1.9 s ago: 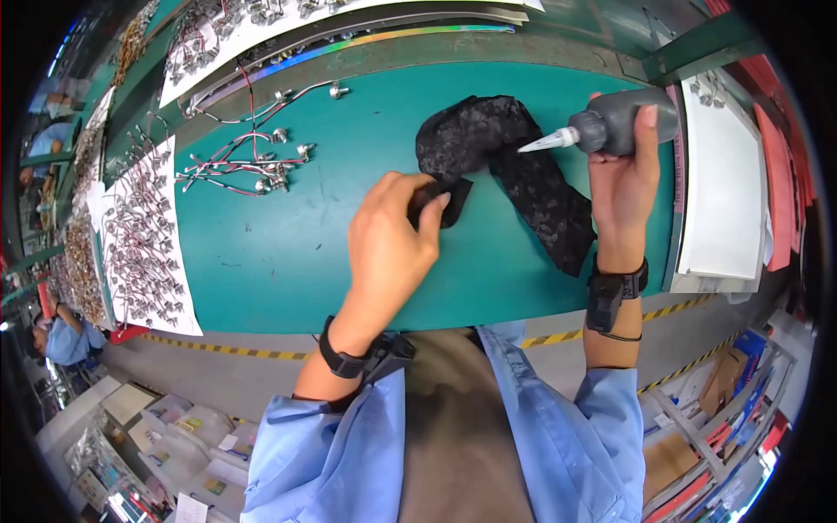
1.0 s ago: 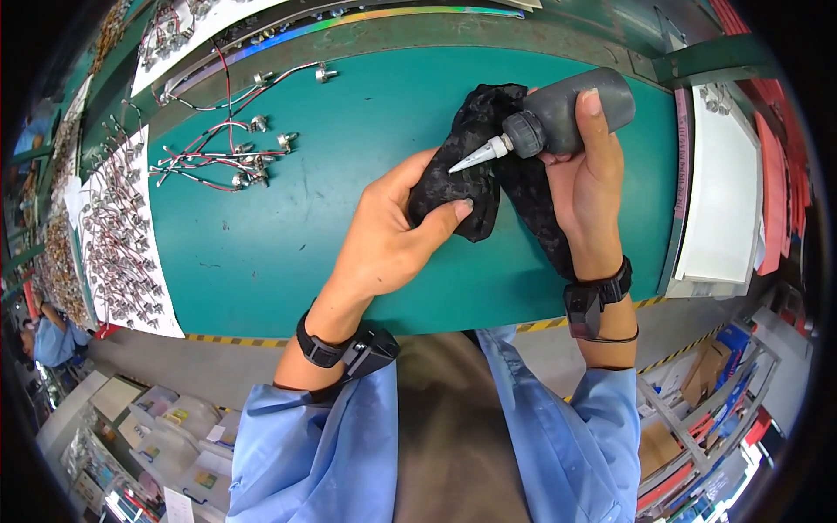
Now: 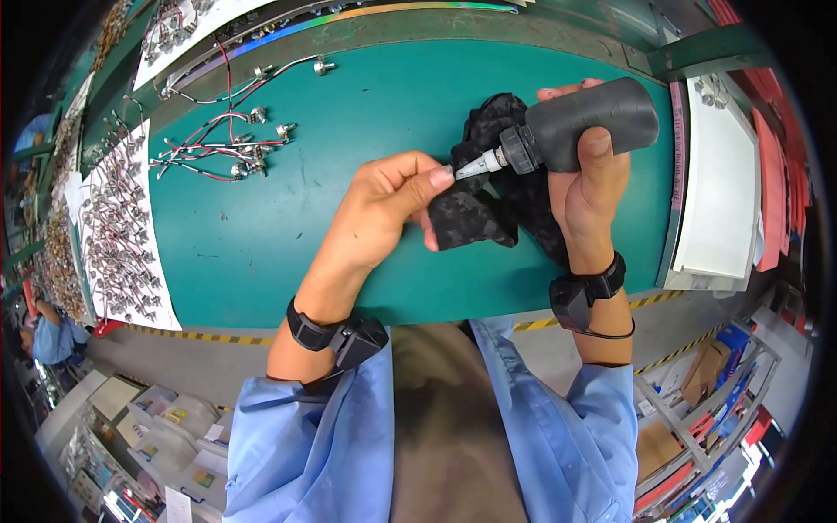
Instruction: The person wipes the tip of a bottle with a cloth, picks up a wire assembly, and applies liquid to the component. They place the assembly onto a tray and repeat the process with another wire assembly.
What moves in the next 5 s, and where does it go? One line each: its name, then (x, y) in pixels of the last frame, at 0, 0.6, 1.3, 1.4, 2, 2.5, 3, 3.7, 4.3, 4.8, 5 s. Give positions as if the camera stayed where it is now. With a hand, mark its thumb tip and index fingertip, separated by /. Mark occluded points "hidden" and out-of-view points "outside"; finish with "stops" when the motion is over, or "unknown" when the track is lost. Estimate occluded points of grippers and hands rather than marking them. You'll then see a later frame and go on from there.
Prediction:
dark squeeze bottle with white nozzle: (575, 127) (570, 128) (685, 125) (677, 115) (581, 107) (572, 147) (569, 150) (560, 149) (559, 147) (558, 151) (563, 158)
black cloth: (494, 183) (497, 156) (537, 84) stops
red-white wire assembly with metal potentiometer: (272, 76) (272, 76) (272, 76) (272, 76) (341, 55) (354, 69) (356, 75) (359, 75) (363, 74) (379, 77) (383, 76)
left hand: (445, 177)/(450, 189) (452, 164)/(449, 171) (323, 112)/(311, 109) (328, 72)/(304, 78) (369, 135)/(370, 116) (387, 159)/(387, 132) (391, 160)/(390, 132) (389, 160)/(390, 134) (385, 159)/(389, 133) (390, 164)/(390, 134) (393, 167)/(391, 136)
right hand: (604, 141)/(580, 79) (611, 113)/(573, 106) (721, 131)/(697, 103) (720, 127)/(692, 94) (655, 127)/(611, 51) (609, 239)/(622, 83) (613, 259)/(629, 94) (592, 259)/(612, 100) (595, 261)/(609, 102) (598, 261)/(618, 95) (597, 265)/(627, 105)

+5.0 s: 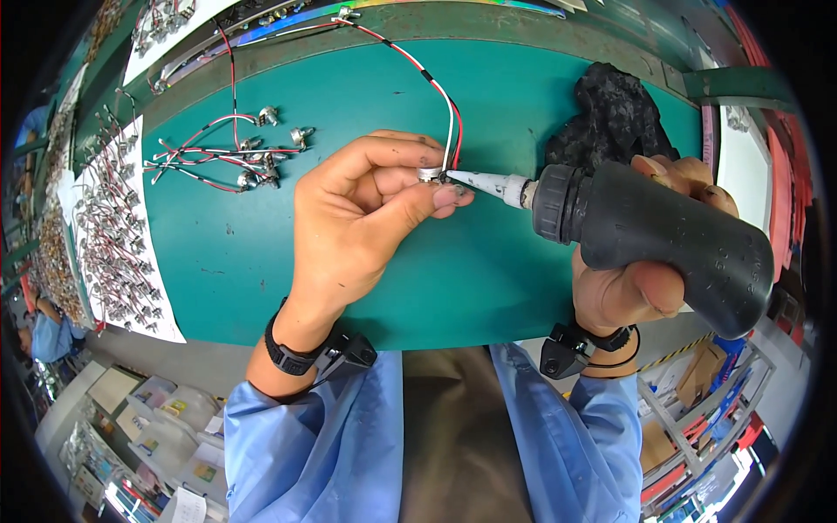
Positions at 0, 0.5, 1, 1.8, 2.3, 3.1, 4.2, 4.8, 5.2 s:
dark squeeze bottle with white nozzle: (641, 226) (644, 235) (643, 235) (647, 237) (649, 234) (654, 142) (676, 127) (658, 131) (746, 278)
red-white wire assembly with metal potentiometer: (442, 92) (448, 92) (449, 93) (446, 90) (444, 84) (471, 119) (473, 123) (481, 118) (569, 180)
left hand: (436, 195)/(436, 159) (441, 195)/(437, 157) (441, 197)/(438, 159) (440, 193)/(437, 154) (439, 192)/(445, 151) (438, 192)/(449, 143) (441, 189)/(452, 141) (448, 193)/(450, 146) (507, 283)/(521, 255)
right hand: (654, 341)/(712, 184) (642, 360)/(721, 198) (628, 340)/(717, 196) (648, 379)/(723, 200) (649, 369)/(720, 191) (722, 171)/(677, 94) (734, 139)/(697, 88) (712, 147)/(666, 74) (768, 300)/(763, 246)

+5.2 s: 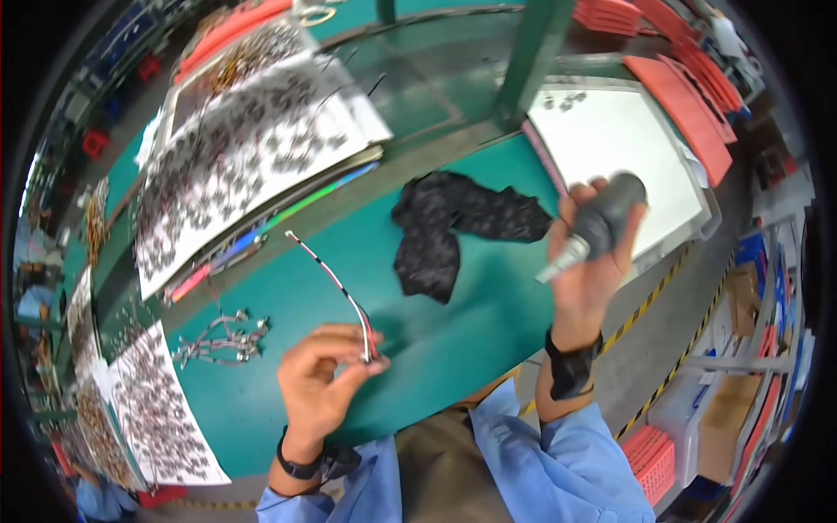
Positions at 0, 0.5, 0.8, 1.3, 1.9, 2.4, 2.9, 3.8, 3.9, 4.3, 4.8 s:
dark squeeze bottle with white nozzle: (602, 222) (707, 349) (697, 355) (693, 346) (677, 288) (429, 166) (416, 190) (409, 189) (405, 197) (383, 283) (381, 314)
red-white wire assembly with metal potentiometer: (345, 293) (630, 127) (598, 68) (590, 83) hidden hidden hidden hidden hidden hidden hidden
red-white wire assembly with metal potentiometer: (238, 252) (238, 252) (238, 252) (238, 252) (238, 252) (238, 252) (245, 256) (306, 297) (300, 292) (270, 306) (268, 301)
left hand: (368, 357)/(360, 339) (613, 154)/(610, 140) (598, 85)/(590, 75) (586, 101)/(578, 87) (372, 359)/(369, 352) (238, 299)/(227, 294) (293, 264)/(278, 265) (326, 358)/(314, 345) (323, 350)/(315, 337) (311, 342)/(302, 328) (315, 346)/(305, 331)
right hand: (641, 211)/(599, 183) (722, 357)/(714, 333) (711, 359)/(703, 342) (706, 352)/(700, 334) (701, 288)/(683, 261) (461, 128)/(437, 115) (434, 160)/(412, 161) (429, 161)/(408, 159) (423, 171)/(404, 163) (394, 304)/(390, 207) (429, 380)/(382, 263)

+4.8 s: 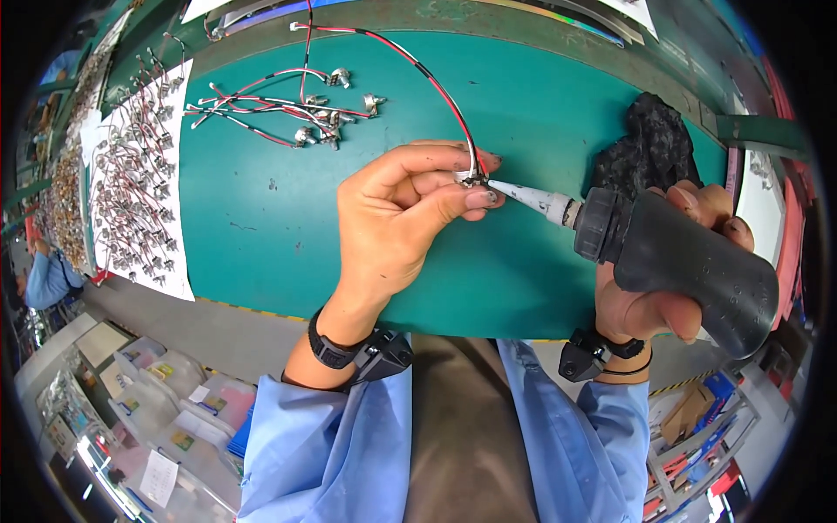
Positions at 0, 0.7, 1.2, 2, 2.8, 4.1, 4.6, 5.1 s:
dark squeeze bottle with white nozzle: (670, 255) (663, 261) (660, 258) (663, 257) (663, 253) (654, 166) (667, 167) (691, 129)
red-white wire assembly with metal potentiometer: (434, 81) (440, 87) (443, 86) (442, 85) (448, 85) (449, 107) (450, 112) (448, 106)
left hand: (470, 192)/(469, 161) (468, 193)/(473, 166) (471, 197)/(473, 169) (469, 193)/(471, 165) (470, 194)/(473, 163) (469, 192)/(468, 141) (469, 194)/(473, 147) (466, 193)/(472, 146)
right hand: (664, 375)/(739, 225) (649, 386)/(742, 241) (643, 390)/(741, 238) (643, 377)/(741, 238) (646, 373)/(739, 230) (707, 199)/(668, 108) (715, 194)/(692, 113) (739, 145)/(701, 101)

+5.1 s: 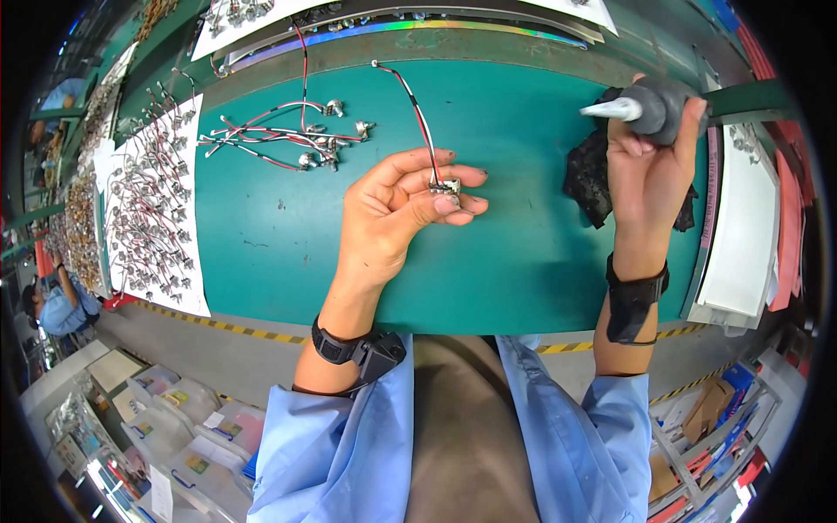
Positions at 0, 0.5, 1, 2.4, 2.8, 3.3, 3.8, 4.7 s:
dark squeeze bottle with white nozzle: (654, 111) (751, 217) (718, 418) (723, 302) (714, 306) (769, 345) stops
black cloth: (595, 170) (595, 170) (595, 170) (595, 170) (595, 170) (650, 155) (629, 157) (756, 248)
red-white wire assembly with metal potentiometer: (422, 123) (467, 132) (771, 229) (739, 112) (686, 62) (674, 29) outside (723, 99)
left hand: (447, 196)/(450, 156) (491, 228)/(496, 196) (736, 259)/(746, 251) (708, 173)/(721, 147) (668, 125)/(672, 91) (649, 106)/(661, 79) (660, 82)/(670, 53) (676, 168)/(697, 129)
right hand: (700, 114)/(657, 82) (756, 214)/(736, 183) (708, 425)/(714, 399) (697, 284)/(665, 237) (688, 296)/(659, 245) (651, 205)/(681, 189) (660, 189)/(666, 185) (744, 225)/(761, 210)

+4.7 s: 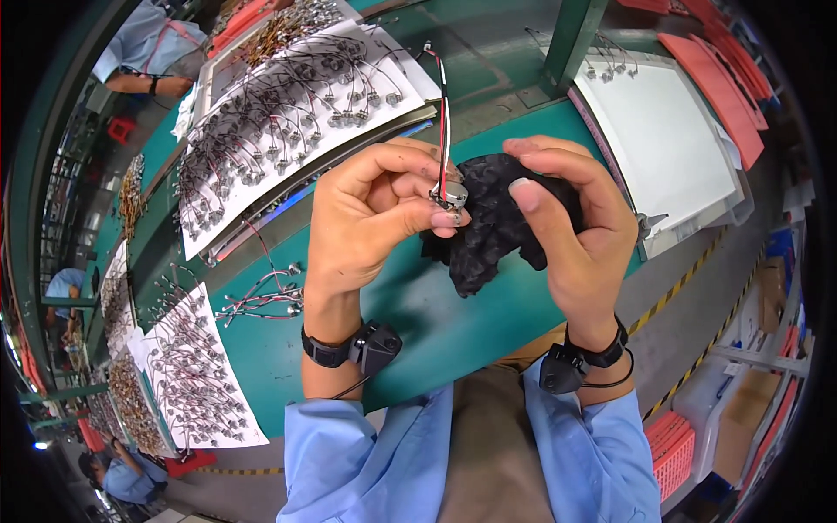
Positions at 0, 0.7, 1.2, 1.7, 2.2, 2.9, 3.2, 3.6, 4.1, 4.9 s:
black cloth: (497, 212) (496, 217) (509, 222) (503, 228) (507, 234) (485, 190) (476, 204) stops
red-white wire assembly with metal potentiometer: (445, 131) (459, 131) (468, 132) (498, 126) (520, 114) (373, 101) (366, 105) (341, 111) (341, 117) (365, 118)
left hand: (440, 210)/(435, 175) (451, 209)/(446, 180) (456, 210)/(454, 181) (474, 206)/(480, 185) (482, 203)/(490, 186) (394, 171)/(385, 141) (389, 171)/(379, 141) (381, 171)/(367, 134) (370, 169)/(361, 142) (388, 173)/(376, 146)
right hand: (522, 189)/(529, 163) (499, 208)/(499, 180) (494, 207)/(491, 184) (512, 196)/(510, 187) (517, 193)/(521, 191) (509, 138)/(525, 116) (495, 165)/(516, 126) (518, 252)/(522, 222) (536, 278)/(538, 273) (533, 283)/(534, 281)

